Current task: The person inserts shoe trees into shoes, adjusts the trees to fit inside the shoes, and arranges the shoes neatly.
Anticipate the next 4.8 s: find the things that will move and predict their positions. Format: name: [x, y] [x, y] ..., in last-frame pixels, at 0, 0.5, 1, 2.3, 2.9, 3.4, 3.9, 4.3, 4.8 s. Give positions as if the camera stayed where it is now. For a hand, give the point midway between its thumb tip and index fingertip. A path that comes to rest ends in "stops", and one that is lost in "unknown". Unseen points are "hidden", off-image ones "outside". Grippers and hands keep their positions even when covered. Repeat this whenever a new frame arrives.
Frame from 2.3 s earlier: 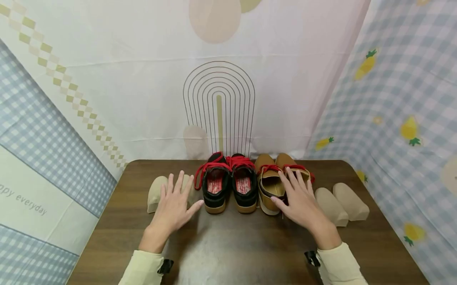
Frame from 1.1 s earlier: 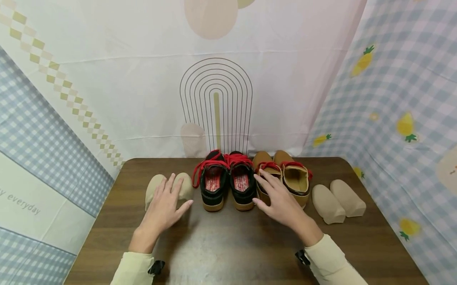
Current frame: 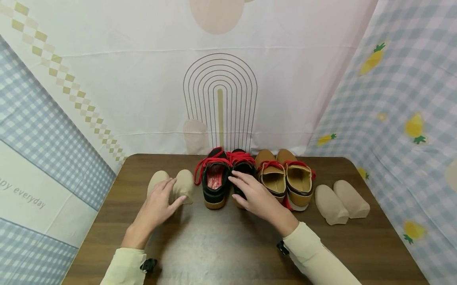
beige shoe tree: [184, 185] [184, 185] [184, 185] [185, 181] [185, 180] [189, 180] [198, 181] [207, 180] [214, 179]
left hand: [182, 187] [189, 189] [191, 193] [188, 191] [186, 191] [187, 193] [193, 193] [201, 191] [208, 186]
right hand: [233, 187] [226, 187] [221, 189] [220, 190] [220, 190] [220, 189] [221, 189] stops

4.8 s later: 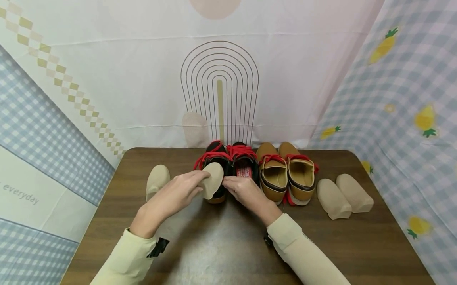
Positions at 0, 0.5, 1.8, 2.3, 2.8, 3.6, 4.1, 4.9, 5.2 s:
beige shoe tree: [212, 179] [218, 174] [219, 170] [217, 169] [220, 170] [218, 171] [217, 170] [220, 170] [220, 170]
left hand: [208, 182] [216, 172] [218, 164] [216, 165] [218, 168] [214, 167] [215, 170] [216, 166] [216, 165]

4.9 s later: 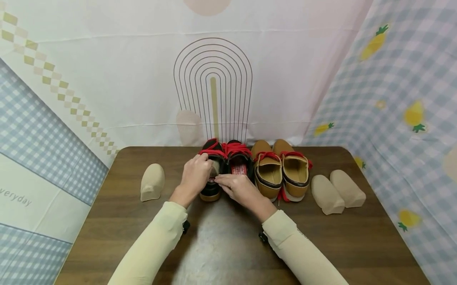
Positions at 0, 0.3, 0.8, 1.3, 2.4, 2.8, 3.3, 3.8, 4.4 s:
left hand: [211, 164] [211, 164] [212, 163] [212, 166] [176, 174] [162, 180] [154, 186] stops
right hand: [219, 184] [219, 184] [219, 185] [219, 184] [227, 186] [238, 190] [250, 191] stops

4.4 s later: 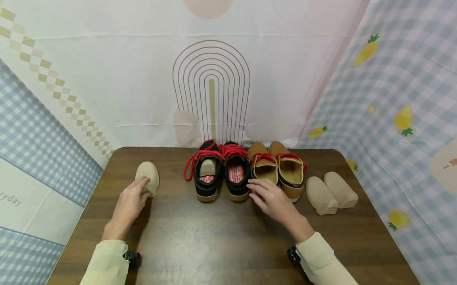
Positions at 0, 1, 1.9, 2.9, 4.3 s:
beige shoe tree: [147, 178] [153, 173] [182, 166] [223, 174] [241, 172]
left hand: [151, 186] [156, 182] [179, 178] [219, 182] [238, 172]
right hand: [250, 190] [246, 183] stops

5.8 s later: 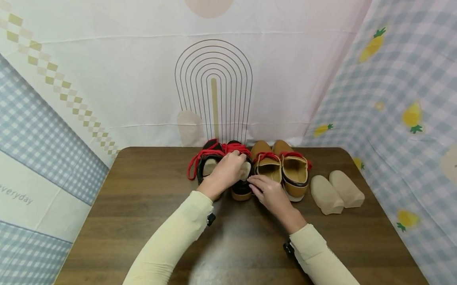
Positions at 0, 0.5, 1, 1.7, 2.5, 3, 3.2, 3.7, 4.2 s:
right hand: [250, 183] [249, 183] [249, 183] [249, 183] [249, 184] [248, 183] [247, 184] [247, 184] [259, 187]

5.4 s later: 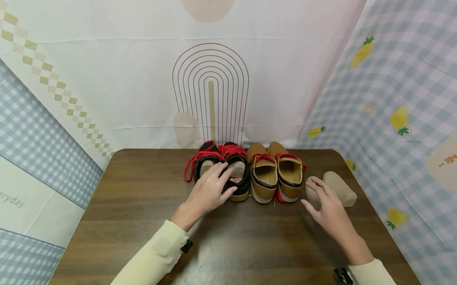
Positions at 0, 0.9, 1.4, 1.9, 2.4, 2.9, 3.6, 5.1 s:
beige shoe tree: [313, 190] [313, 190] [313, 190] [313, 190] [318, 193] [318, 192] [323, 187] [290, 181]
left hand: [236, 178] [252, 192] [260, 185] [269, 185] stops
right hand: [306, 192] [326, 198] [326, 200] [325, 200] [325, 202] [327, 202] [334, 199] [305, 184]

